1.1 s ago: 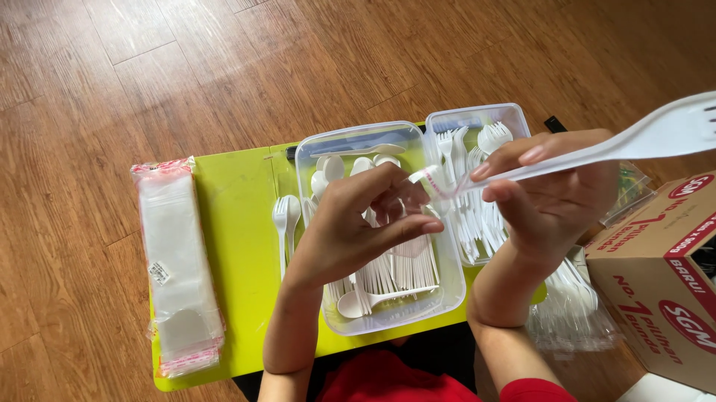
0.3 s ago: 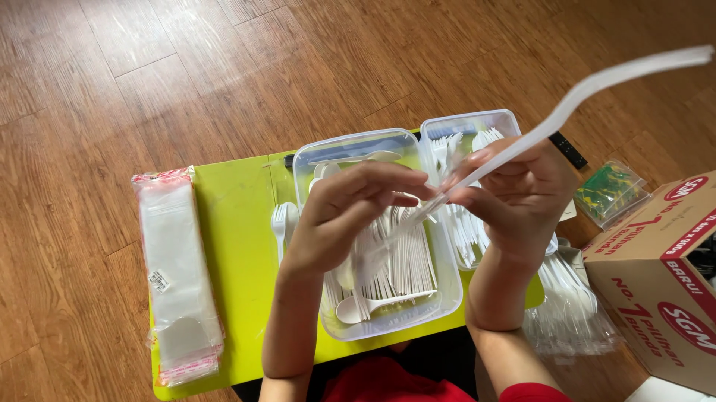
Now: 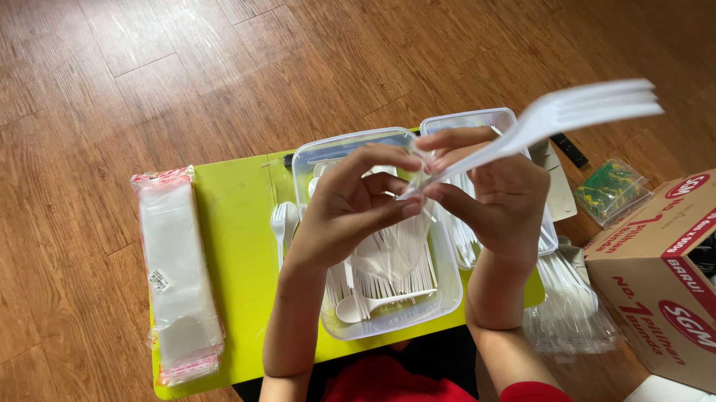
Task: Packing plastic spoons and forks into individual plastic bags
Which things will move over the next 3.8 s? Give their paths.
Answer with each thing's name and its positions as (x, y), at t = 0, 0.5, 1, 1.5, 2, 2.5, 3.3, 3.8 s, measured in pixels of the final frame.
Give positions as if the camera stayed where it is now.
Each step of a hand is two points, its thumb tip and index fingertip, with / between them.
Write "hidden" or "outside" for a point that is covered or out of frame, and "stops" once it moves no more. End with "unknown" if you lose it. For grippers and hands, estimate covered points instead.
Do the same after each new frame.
white plastic fork: (515, 140) (491, 152) (437, 155) (340, 123) (337, 143) (387, 150) (423, 149) (427, 150)
clear plastic bag: (401, 223) (403, 198) (400, 197) (335, 166) (330, 184) (373, 192) (396, 198) (400, 200)
white plastic spoon: hidden hidden hidden hidden (429, 175) (531, 68) (510, 107) (566, 104)
left hand: (414, 208)/(410, 168) (405, 192)/(385, 143) (405, 192)/(393, 160) (336, 168)/(312, 139) (326, 179)/(307, 145) (375, 192)/(373, 171) (399, 189)/(401, 170) (405, 194)/(405, 168)
right hand: (430, 189)/(436, 166) (438, 169)/(410, 169) (443, 168)/(413, 154) (397, 205)/(407, 184) (434, 183)/(439, 182) (476, 127)/(485, 103) (441, 162)/(465, 137) (484, 143)/(507, 126)

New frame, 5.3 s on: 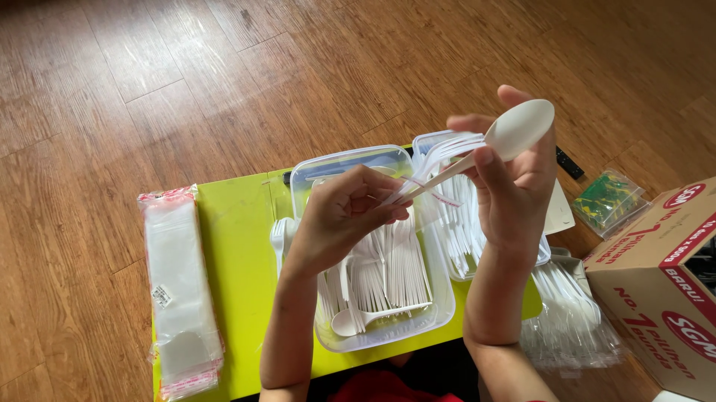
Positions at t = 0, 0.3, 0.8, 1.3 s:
white plastic fork: (423, 170) (418, 176) (396, 175) (406, 186)
clear plastic bag: (397, 210) (393, 215) (373, 203) (381, 205)
white plastic spoon: (470, 161) (467, 170) (453, 162) (458, 162)
left hand: (399, 211)/(397, 193) (394, 215)/(391, 200) (382, 195)/(380, 186) (386, 206)/(387, 184)
right hand: (479, 148)/(508, 95) (470, 160)/(482, 124) (468, 148)/(464, 138) (449, 158)/(521, 83)

